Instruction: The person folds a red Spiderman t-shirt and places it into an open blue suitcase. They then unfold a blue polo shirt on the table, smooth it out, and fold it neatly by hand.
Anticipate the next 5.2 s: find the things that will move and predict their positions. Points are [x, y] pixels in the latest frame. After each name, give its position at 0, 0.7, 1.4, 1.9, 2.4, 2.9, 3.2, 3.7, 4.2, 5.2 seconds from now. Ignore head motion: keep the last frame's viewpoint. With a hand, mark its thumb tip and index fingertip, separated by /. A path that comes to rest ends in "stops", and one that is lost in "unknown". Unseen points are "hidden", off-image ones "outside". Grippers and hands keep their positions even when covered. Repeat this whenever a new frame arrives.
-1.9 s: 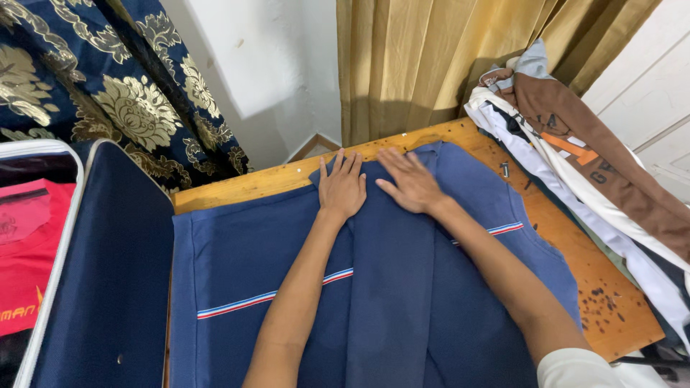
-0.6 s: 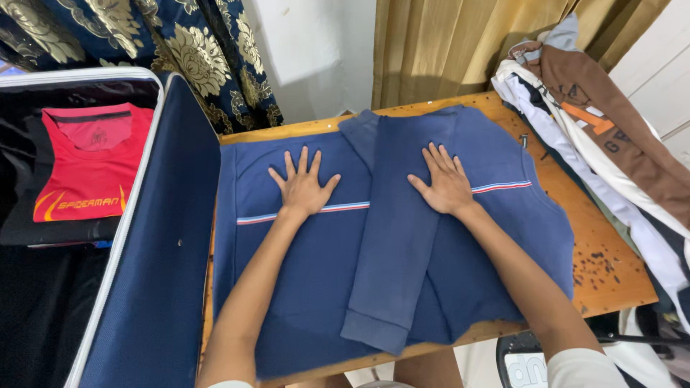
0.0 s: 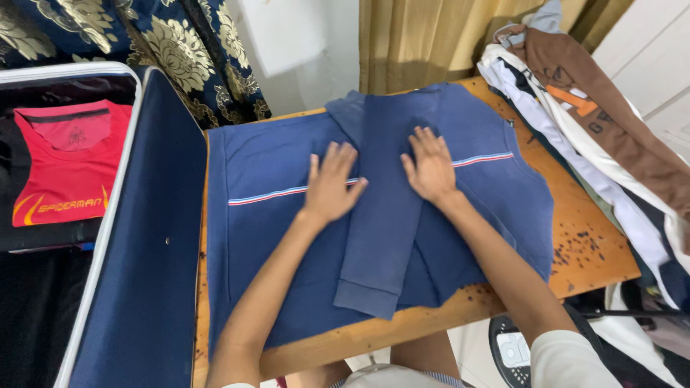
blue long-sleeved top with stripe: [377, 199] [389, 211] [392, 217] [384, 226] [375, 228] [376, 234] [376, 234] [390, 225] [390, 236] [391, 238]
left hand: [363, 184]/[351, 152] [359, 225]/[345, 194] [381, 261]/[373, 246] [441, 305]/[435, 298] [446, 316]/[452, 283] [443, 325]/[440, 318] [408, 306]/[412, 289] [302, 290]/[283, 256] [296, 301]/[280, 270] [265, 345]/[266, 334]
right hand: [403, 158]/[411, 136] [434, 213]/[439, 184] [478, 220]/[481, 202] [535, 283]/[544, 263] [540, 275]/[540, 261] [488, 284]/[495, 249] [498, 266]/[500, 246] [472, 258]/[475, 223] [477, 270]/[479, 235] [525, 281]/[512, 269]

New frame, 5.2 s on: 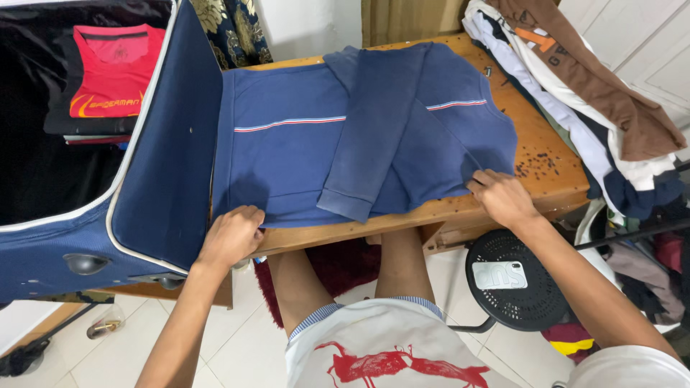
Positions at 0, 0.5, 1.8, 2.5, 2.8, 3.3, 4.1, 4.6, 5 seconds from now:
blue long-sleeved top with stripe: [363, 140] [364, 132] [355, 118] [356, 115] [360, 118] [358, 117] [353, 113] [351, 117] [357, 119]
left hand: [254, 230]/[256, 222] [246, 184]/[246, 175] [244, 146]/[242, 140] [348, 152]/[341, 130] [354, 161]/[343, 137] [349, 161]/[339, 138] [282, 169]/[259, 144] [281, 173]/[259, 147] [284, 176]/[258, 146]
right hand: [481, 193]/[471, 184] [484, 160]/[480, 154] [453, 129]/[453, 125] [375, 153]/[373, 130] [370, 169]/[369, 139] [448, 154]/[462, 122] [383, 137]/[391, 108] [335, 176]/[338, 137] [395, 161]/[398, 123]

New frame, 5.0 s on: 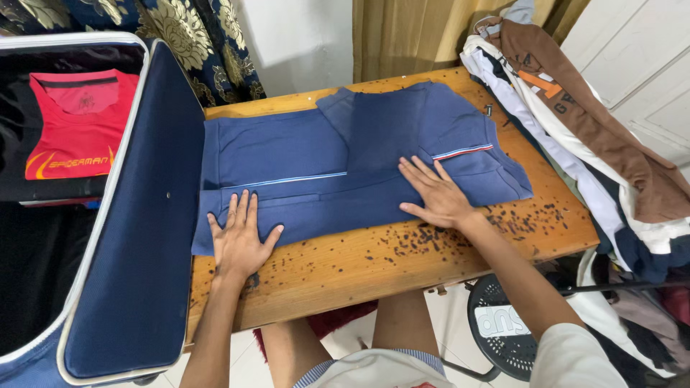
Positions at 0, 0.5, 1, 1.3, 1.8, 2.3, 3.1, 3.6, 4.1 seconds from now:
blue long-sleeved top with stripe: [359, 165] [364, 166] [372, 187] [373, 189] [369, 188] [371, 192] [372, 198] [377, 206] [373, 206]
left hand: [281, 227]/[251, 195] [284, 227]/[255, 195] [287, 253]/[256, 221] [286, 254]/[256, 222] [253, 164]/[246, 154] [242, 147]/[241, 134] [232, 167]/[232, 161] [232, 201]/[230, 192] [238, 224]/[239, 220]
right hand: [402, 208]/[403, 166] [444, 188]/[455, 152] [455, 212]/[465, 175] [457, 212]/[467, 176] [428, 137]/[431, 123] [415, 117]/[410, 99] [440, 140]/[441, 129] [462, 159]/[466, 147] [465, 189]/[465, 177]

